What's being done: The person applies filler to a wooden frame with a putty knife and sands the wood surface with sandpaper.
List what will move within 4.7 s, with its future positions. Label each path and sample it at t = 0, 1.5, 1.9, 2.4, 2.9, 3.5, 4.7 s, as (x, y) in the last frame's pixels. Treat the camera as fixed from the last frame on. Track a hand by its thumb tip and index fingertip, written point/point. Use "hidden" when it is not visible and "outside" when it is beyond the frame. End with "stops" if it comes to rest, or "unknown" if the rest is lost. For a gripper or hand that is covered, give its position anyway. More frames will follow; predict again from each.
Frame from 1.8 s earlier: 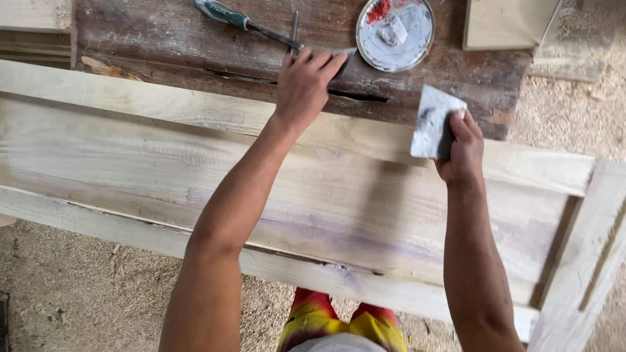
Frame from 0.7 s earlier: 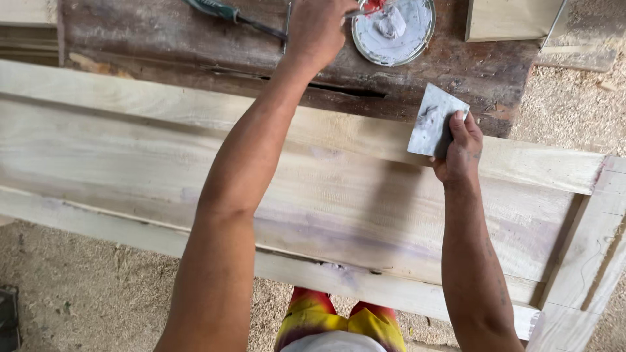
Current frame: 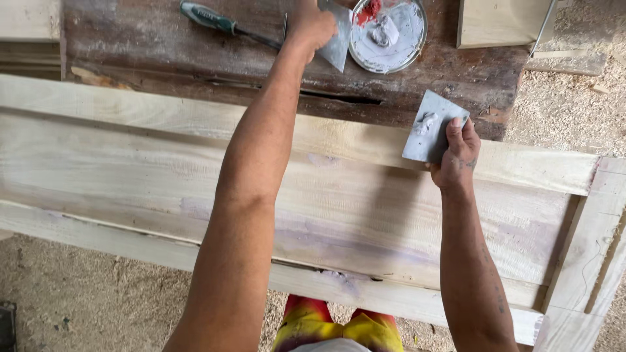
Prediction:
dark metal putty scraper: (335, 35) (310, 315) (318, 337) outside outside outside hidden
square gray metal putty scraper: (433, 127) (387, 267) (390, 323) (393, 308) (410, 306) (408, 294) (379, 305)
left hand: (328, 26)/(321, 2) (312, 328)/(340, 318) outside outside outside outside outside
right hand: (457, 119)/(447, 115) (403, 249)/(384, 250) (407, 304)/(391, 294) (409, 284)/(396, 275) (424, 291)/(407, 284) (422, 277)/(406, 268) (400, 286)/(390, 279)

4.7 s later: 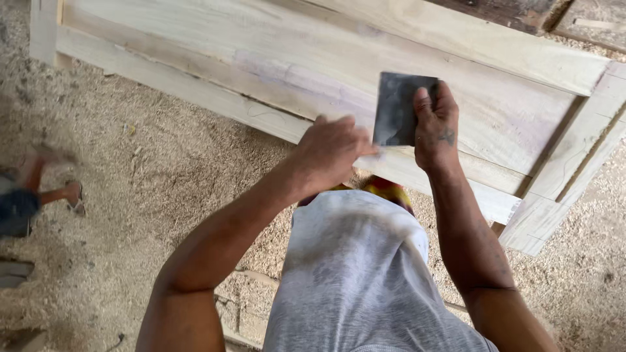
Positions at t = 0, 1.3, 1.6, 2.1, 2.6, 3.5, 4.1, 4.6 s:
dark metal putty scraper: hidden (343, 153) (351, 149) (371, 140) (354, 174) (247, 95) (278, 124) (303, 146)
square gray metal putty scraper: (404, 110) (395, 131) (392, 134) (413, 130) (395, 120) (309, 119) (335, 107) (355, 126)
left hand: (352, 160)/(379, 156) (333, 171)/(359, 150) (341, 163)/(368, 151) (340, 159)/(367, 140) (338, 168)/(366, 168) (233, 98)/(258, 93) (267, 137)/(286, 121) (308, 167)/(325, 153)
right hand: (427, 87)/(419, 87) (410, 119)/(407, 117) (408, 116)/(405, 111) (425, 115)/(418, 115) (411, 109)/(411, 110) (322, 104)/(323, 98) (341, 91)/(339, 86) (360, 113)/(361, 112)

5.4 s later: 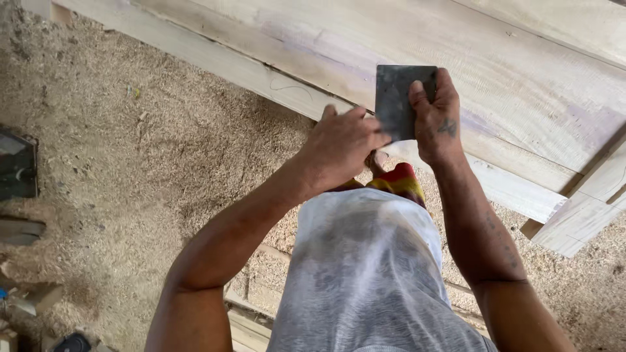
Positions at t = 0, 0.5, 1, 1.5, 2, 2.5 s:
dark metal putty scraper: (351, 124) (356, 123) (385, 119) (374, 122) (362, 100) (357, 117)
square gray metal putty scraper: (404, 103) (422, 112) (413, 107) (415, 107) (410, 90) (417, 101)
left hand: (366, 150)/(386, 141) (351, 143)/(374, 122) (366, 149)/(393, 123) (366, 138)/(392, 120) (362, 131)/(386, 120) (350, 142)/(372, 122)
right hand: (417, 79)/(416, 80) (432, 93)/(431, 89) (433, 93)/(430, 87) (429, 86)/(426, 83) (421, 73)/(421, 74) (427, 85)/(424, 82)

